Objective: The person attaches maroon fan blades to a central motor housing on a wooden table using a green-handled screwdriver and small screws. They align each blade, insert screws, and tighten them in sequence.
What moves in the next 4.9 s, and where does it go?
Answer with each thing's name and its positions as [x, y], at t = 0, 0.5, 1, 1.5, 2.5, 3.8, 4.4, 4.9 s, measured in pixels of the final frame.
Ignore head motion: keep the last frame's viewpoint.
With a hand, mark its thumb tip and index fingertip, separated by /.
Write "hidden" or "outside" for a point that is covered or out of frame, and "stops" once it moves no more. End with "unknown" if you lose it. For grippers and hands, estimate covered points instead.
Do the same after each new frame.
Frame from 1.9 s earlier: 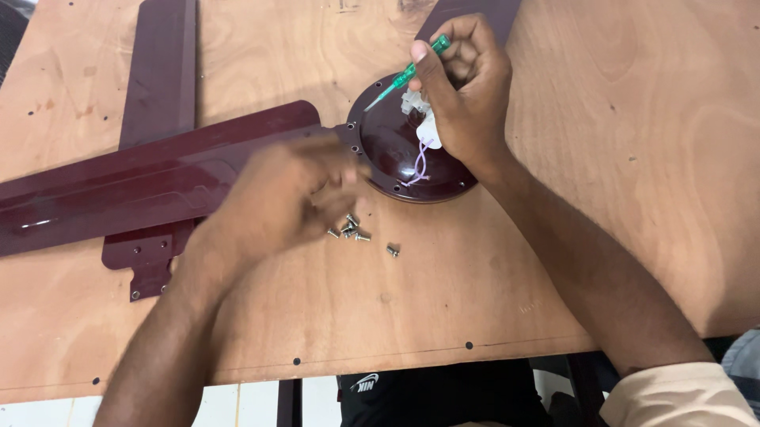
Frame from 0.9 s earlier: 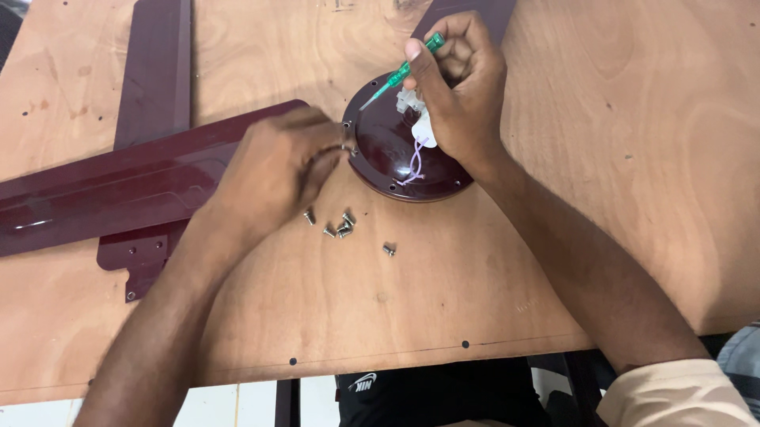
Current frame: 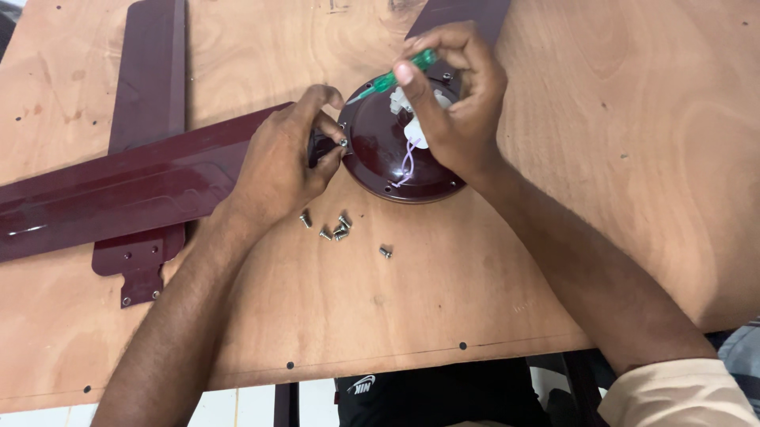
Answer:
green-handled screwdriver: [389, 78] [367, 103] [362, 101] [351, 103] [356, 105] stops
left hand: [340, 153]/[337, 106] [343, 152]/[338, 94] [346, 153]/[340, 95] [341, 156]/[344, 101] [345, 156]/[346, 140] [346, 156]/[349, 137] [356, 151]/[355, 134] [354, 152]/[356, 134]
right hand: [403, 68]/[421, 53] [358, 97]/[371, 63] [351, 104]/[370, 55] [355, 107]/[350, 65] [349, 100]/[359, 65] [343, 116]/[349, 73] [349, 113]/[347, 74] [356, 116]/[358, 77]

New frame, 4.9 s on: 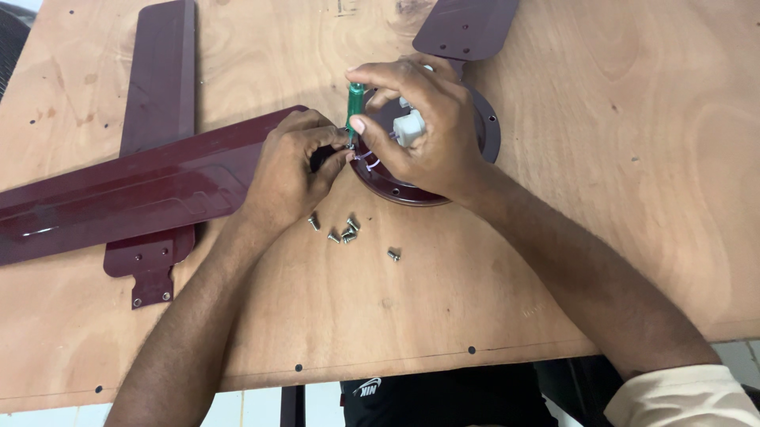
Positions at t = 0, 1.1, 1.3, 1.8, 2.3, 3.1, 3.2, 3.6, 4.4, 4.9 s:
green-handled screwdriver: [355, 111] [377, 115] [377, 118] [372, 114] [373, 116] stops
right hand: [359, 118]/[360, 80] [349, 132]/[386, 90] [351, 138]/[362, 87] [359, 117]/[379, 77] [365, 120]/[391, 85] [374, 122]/[400, 81] [371, 124]/[395, 87] [377, 120]/[390, 87] [367, 133]/[381, 106] [375, 124]/[374, 86]

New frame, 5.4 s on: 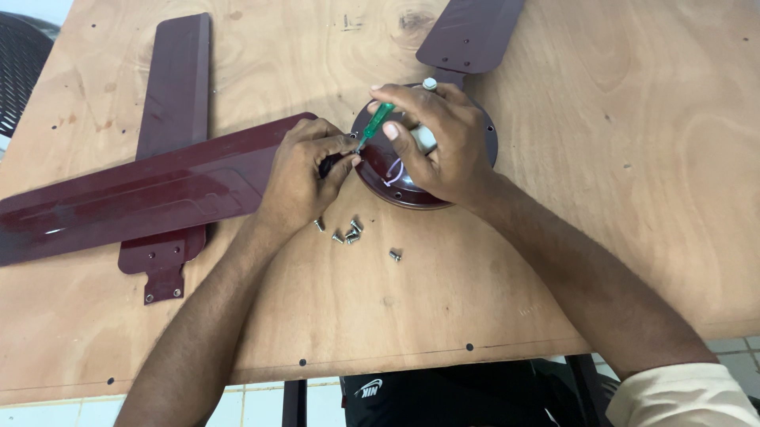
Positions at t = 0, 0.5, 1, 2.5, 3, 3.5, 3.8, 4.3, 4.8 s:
green-handled screwdriver: [375, 123] [384, 121] [379, 123] [387, 120] [393, 127] [399, 132] [387, 134] [384, 125] [390, 118]
right hand: [384, 124]/[379, 93] [379, 122]/[399, 94] [390, 121]/[380, 90] [383, 114]/[401, 89] [375, 122]/[423, 103] [368, 145]/[419, 121] [389, 134]/[390, 113] [376, 135]/[399, 105] [390, 113]/[420, 81]

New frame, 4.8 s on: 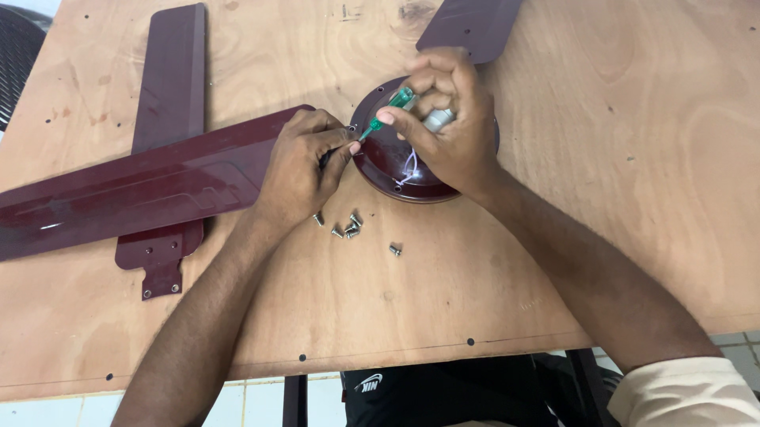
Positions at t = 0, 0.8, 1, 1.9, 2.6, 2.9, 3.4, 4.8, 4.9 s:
green-handled screwdriver: [387, 114] [379, 117] [386, 117] [386, 122] [385, 116] [376, 119] [379, 110] [372, 111] [373, 106]
right hand: [388, 109]/[417, 76] [381, 116]/[390, 88] [374, 120]/[405, 89] [378, 128]/[412, 84] [382, 119]/[414, 77] [376, 117]/[381, 88] [379, 112]/[396, 62] [363, 105]/[393, 95] [361, 100]/[390, 69]

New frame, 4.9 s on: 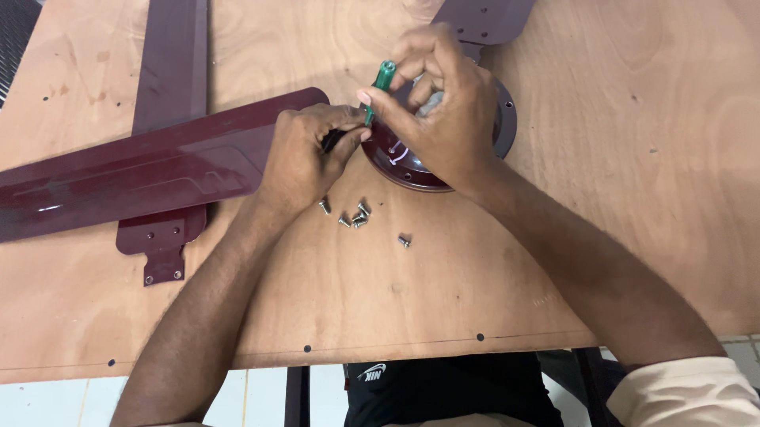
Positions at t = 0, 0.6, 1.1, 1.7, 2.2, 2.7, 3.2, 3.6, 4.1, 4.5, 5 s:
left hand: [368, 133]/[362, 117] [369, 130]/[366, 114] [363, 124]/[368, 97] [355, 126]/[364, 98] [367, 123]/[361, 88] [368, 130]/[374, 103] [359, 129]/[366, 82] [357, 121]/[366, 96] [360, 119]/[364, 101] [347, 124]/[364, 92] [361, 118]/[369, 100]
right hand: [365, 85]/[396, 52] [368, 85]/[387, 52] [360, 91]/[384, 66] [376, 84]/[381, 53] [377, 90]/[374, 54] [362, 97]/[375, 73] [370, 98]/[364, 65] [352, 114]/[378, 53] [353, 91]/[385, 65] [367, 94]/[364, 57] [350, 88]/[378, 64]

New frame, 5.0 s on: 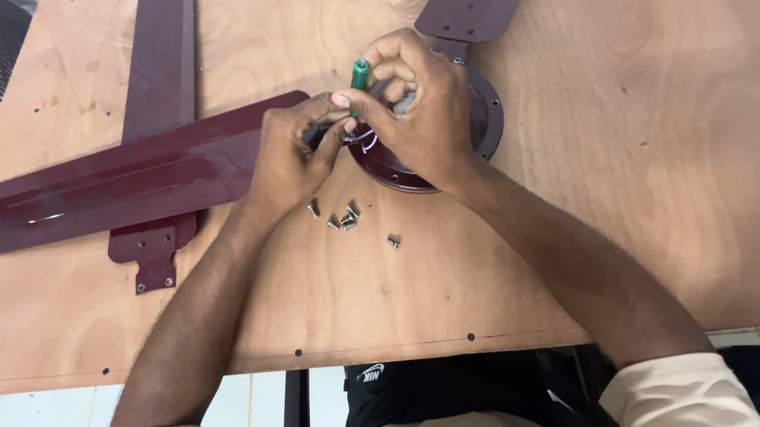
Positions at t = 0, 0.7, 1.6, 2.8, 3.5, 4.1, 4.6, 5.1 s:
green-handled screwdriver: [357, 91] [358, 98] [356, 99] [394, 57] [391, 58] [399, 64] stops
maroon fan blade: [159, 172] [159, 172] [159, 172] [153, 173] [156, 174] [152, 158] [153, 165] [158, 173]
small silver screw: [351, 212] [351, 212] [351, 212] [340, 103] [315, 88] [328, 95] stops
left hand: [349, 119]/[357, 101] [355, 124]/[362, 114] [335, 190]/[347, 181] [336, 111]/[345, 93] [312, 94]/[319, 80] [326, 98]/[334, 83] [324, 104]/[331, 87] [322, 103]/[329, 88]
right hand: [337, 90]/[364, 65] [361, 98]/[352, 70] [352, 105]/[366, 79] [401, 57]/[413, 31] [398, 56]/[408, 34] [406, 53]/[415, 36] [400, 56]/[413, 39] [398, 58]/[411, 40]

